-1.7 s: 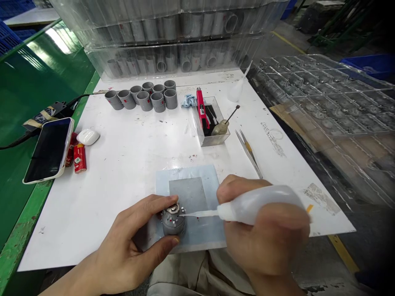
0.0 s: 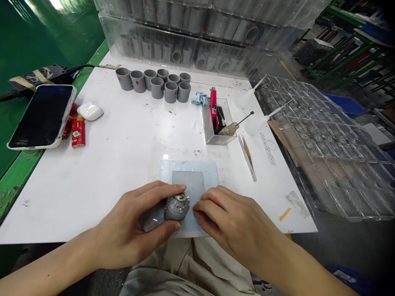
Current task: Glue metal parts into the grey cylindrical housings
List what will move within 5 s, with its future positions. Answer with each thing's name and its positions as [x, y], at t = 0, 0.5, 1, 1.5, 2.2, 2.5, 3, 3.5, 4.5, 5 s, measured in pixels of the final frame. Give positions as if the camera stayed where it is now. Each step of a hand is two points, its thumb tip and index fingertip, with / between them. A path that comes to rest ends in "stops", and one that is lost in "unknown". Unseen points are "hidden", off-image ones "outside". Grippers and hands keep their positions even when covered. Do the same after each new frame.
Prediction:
grey cylindrical housing with metal fitting: [173, 209] [173, 210] [173, 209] [173, 209] [172, 211] [172, 210] [172, 190] [181, 197] [186, 195] [186, 198]
tiny dark metal screw: [199, 210] [199, 210] [194, 209] [188, 208] [183, 206] hidden hidden hidden hidden hidden
left hand: [173, 220]/[188, 189] [174, 221]/[189, 189] [173, 219]/[188, 189] [174, 220]/[190, 188] [173, 223]/[189, 189] [173, 221]/[190, 189] [167, 198]/[180, 178] [176, 213]/[193, 190] [191, 204]/[205, 182] [193, 211]/[207, 184]
right hand: [203, 212]/[198, 218] [217, 206]/[203, 210] [209, 209]/[203, 215] [199, 205]/[190, 211] [194, 201]/[186, 208] [206, 204]/[190, 209] [236, 182]/[228, 179] [244, 123]/[241, 122] [218, 205]/[209, 211] [212, 200]/[202, 208]

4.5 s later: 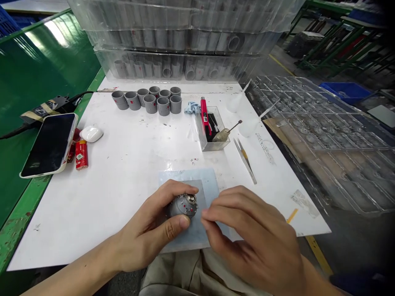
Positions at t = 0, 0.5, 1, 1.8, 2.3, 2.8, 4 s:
grey cylindrical housing with metal fitting: [182, 207] [182, 211] [181, 212] [179, 214] stops
thin dark metal rod: [233, 127] [233, 127] [233, 127] [233, 127] [247, 124] hidden [245, 221]
left hand: [188, 216]/[199, 193] [191, 223]/[201, 195] [192, 223]/[202, 197] [181, 221]/[191, 211] [184, 224]/[189, 209] [183, 219]/[189, 211] [185, 218]/[189, 213]
right hand: [213, 216]/[202, 223] [208, 210]/[198, 219] [204, 210]/[195, 219] [245, 132]/[245, 122] [264, 122]/[259, 122] unknown

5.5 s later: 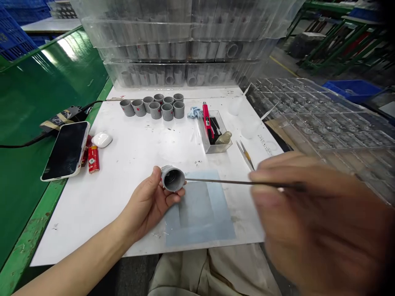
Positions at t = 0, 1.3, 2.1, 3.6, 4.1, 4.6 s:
thin dark metal rod: [244, 183] [258, 118] [248, 178] [238, 129] stops
right hand: [258, 183]/[256, 177] [280, 114]/[274, 118] [263, 175]/[252, 173] [266, 145]/[256, 149] [251, 161]/[250, 159] [254, 160]/[253, 160]

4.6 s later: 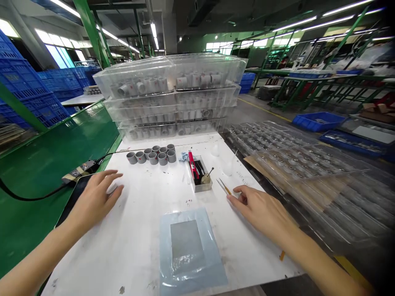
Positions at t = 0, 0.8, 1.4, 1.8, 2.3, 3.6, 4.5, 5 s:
grey cylindrical housing with red mark: [131, 158] [158, 220] [176, 234] [175, 235] [173, 235] stops
white glue squeeze bottle: [228, 167] [233, 165] [266, 224] [226, 227] [227, 225] [216, 226] stops
left hand: [120, 187]/[121, 178] [165, 223]/[163, 216] [179, 243]/[177, 225] [177, 240]/[178, 225] [172, 234]/[174, 223] [168, 231]/[175, 227] stops
right hand: [233, 196]/[235, 195] [231, 165]/[230, 160] [238, 204]/[243, 205] [221, 227]/[205, 224] [223, 224]/[206, 220] [208, 225]/[200, 227] [207, 224]/[199, 227] [208, 223]/[199, 223]

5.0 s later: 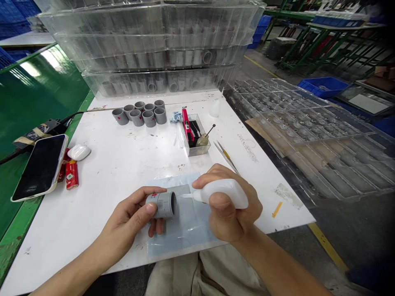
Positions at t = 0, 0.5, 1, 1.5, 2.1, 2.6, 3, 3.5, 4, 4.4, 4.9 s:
grey cylindrical housing with red mark: [161, 205] [162, 207] [162, 212] [162, 213] [162, 214] [162, 213] [164, 216] [164, 216] [165, 216] [166, 216] [166, 211]
white glue squeeze bottle: [224, 194] [227, 195] [264, 223] [244, 235] [244, 232] [251, 233] [248, 224] [246, 223] [245, 225] [242, 223] [246, 222]
left hand: [154, 197]/[165, 192] [155, 199]/[166, 196] [158, 210]/[165, 198] [159, 208]/[164, 200] [161, 210]/[165, 200] [161, 211]/[163, 197] [161, 219]/[163, 203] [160, 221]/[164, 204] [163, 220]/[167, 204] [164, 221]/[167, 204] [165, 223]/[165, 214]
right hand: [213, 193]/[195, 191] [215, 192]/[198, 190] [280, 216]/[233, 208] [245, 230]/[219, 220] [245, 226]/[218, 219] [260, 227]/[221, 224] [260, 218]/[222, 213] [253, 216]/[220, 213] [250, 216]/[219, 216] [244, 211]/[217, 214] [257, 210]/[221, 214]

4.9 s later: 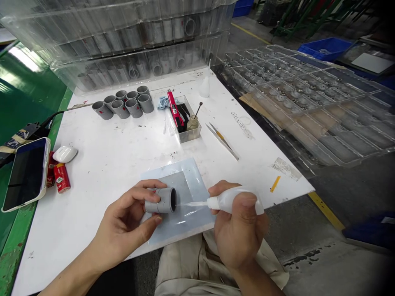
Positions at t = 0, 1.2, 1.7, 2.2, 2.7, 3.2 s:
white glue squeeze bottle: [239, 201] [234, 197] [249, 202] [230, 196] [228, 194] [240, 194]
left hand: [160, 212]/[158, 204] [157, 214]/[153, 217] [160, 214]/[162, 200] [158, 212]/[158, 209] [159, 212]/[158, 209] [160, 214]/[160, 200]
right hand: [250, 187]/[215, 197] [239, 182]/[211, 194] [256, 183]/[220, 195] [229, 178]/[206, 197] [225, 178]/[204, 195] [244, 176]/[212, 189]

